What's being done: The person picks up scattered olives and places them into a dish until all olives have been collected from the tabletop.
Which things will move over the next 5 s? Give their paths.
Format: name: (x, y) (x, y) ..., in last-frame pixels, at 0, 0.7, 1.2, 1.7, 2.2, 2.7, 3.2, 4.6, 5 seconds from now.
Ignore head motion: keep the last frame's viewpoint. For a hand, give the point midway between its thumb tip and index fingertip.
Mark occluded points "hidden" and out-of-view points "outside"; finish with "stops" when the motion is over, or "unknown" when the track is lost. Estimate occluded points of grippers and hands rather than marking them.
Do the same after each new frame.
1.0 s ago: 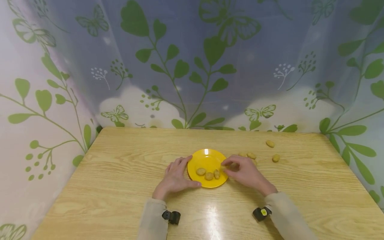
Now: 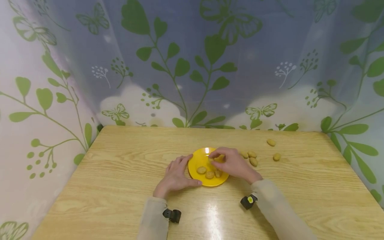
yellow-green olive: (211, 160) (202, 163) stops
right hand: (209, 159) (200, 161) (200, 162) (212, 159) (228, 156) (245, 158) (250, 160) (251, 161) (249, 163)

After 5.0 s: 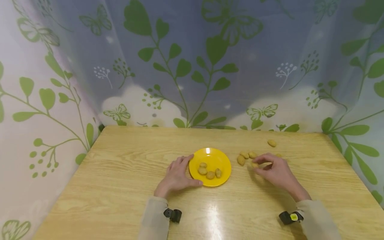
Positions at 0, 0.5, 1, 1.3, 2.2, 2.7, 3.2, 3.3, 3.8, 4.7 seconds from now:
yellow-green olive: (254, 165) (250, 165) (243, 163) (239, 163) (225, 160) (219, 158) (211, 157) (209, 157) (203, 158) (201, 161)
right hand: (250, 163) (245, 163) (239, 162) (234, 162) (222, 160) (216, 157) (208, 157) (206, 157) (202, 157) (201, 158)

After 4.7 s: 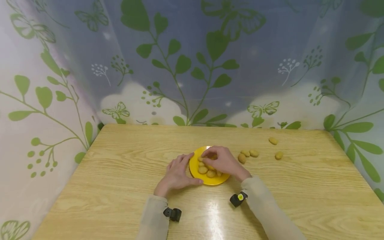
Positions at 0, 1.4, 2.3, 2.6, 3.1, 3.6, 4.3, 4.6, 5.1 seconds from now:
right hand: (202, 157) (227, 153) (244, 149) (249, 148) (256, 149) (263, 150) (270, 152) (272, 153) (272, 155)

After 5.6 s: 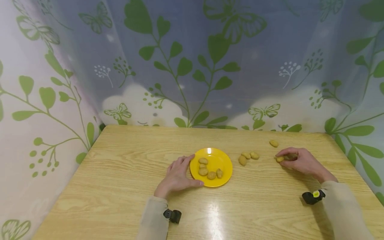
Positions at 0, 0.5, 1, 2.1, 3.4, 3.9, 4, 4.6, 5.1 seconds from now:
yellow-green olive: (280, 159) (281, 157) (281, 157) (269, 160) (242, 159) (234, 156) (232, 155) (222, 154) (215, 154)
right hand: (273, 158) (274, 156) (274, 157) (263, 158) (237, 158) (230, 156) (229, 155) (219, 154) (212, 155)

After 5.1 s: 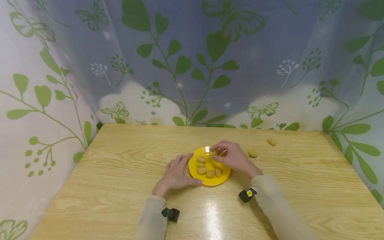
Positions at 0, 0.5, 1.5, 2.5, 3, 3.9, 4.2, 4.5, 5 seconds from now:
right hand: (210, 153) (207, 154) (205, 154) (217, 151) (224, 151) (236, 152) (239, 152) (245, 150) (250, 152)

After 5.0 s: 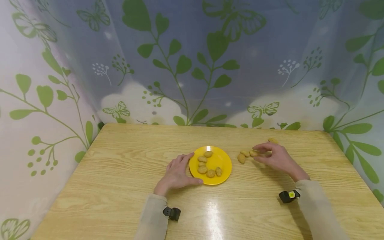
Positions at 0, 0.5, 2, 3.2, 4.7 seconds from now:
yellow-green olive: (253, 153) (253, 153) (255, 154) (251, 155) (225, 159)
right hand: (251, 152) (250, 153) (252, 153) (248, 155) (223, 158)

